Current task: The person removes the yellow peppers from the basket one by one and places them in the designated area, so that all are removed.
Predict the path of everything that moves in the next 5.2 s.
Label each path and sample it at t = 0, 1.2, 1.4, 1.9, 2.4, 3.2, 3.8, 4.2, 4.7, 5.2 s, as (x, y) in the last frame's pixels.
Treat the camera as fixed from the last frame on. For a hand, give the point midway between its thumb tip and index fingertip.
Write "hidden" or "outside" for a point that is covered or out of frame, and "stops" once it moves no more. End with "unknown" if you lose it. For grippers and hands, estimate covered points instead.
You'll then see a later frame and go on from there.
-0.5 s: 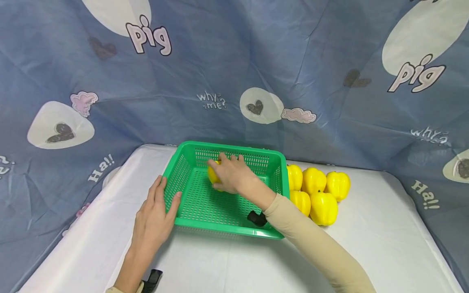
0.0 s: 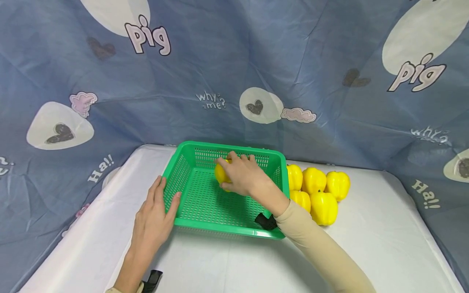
yellow bell pepper: (226, 173) (257, 172) (265, 170) (287, 169) (303, 176) (337, 191) (354, 204) (351, 212) (349, 217) (349, 217)
right hand: (212, 174) (244, 169) (253, 169) (275, 165) (291, 173) (324, 183) (343, 195) (340, 204) (335, 208) (334, 208)

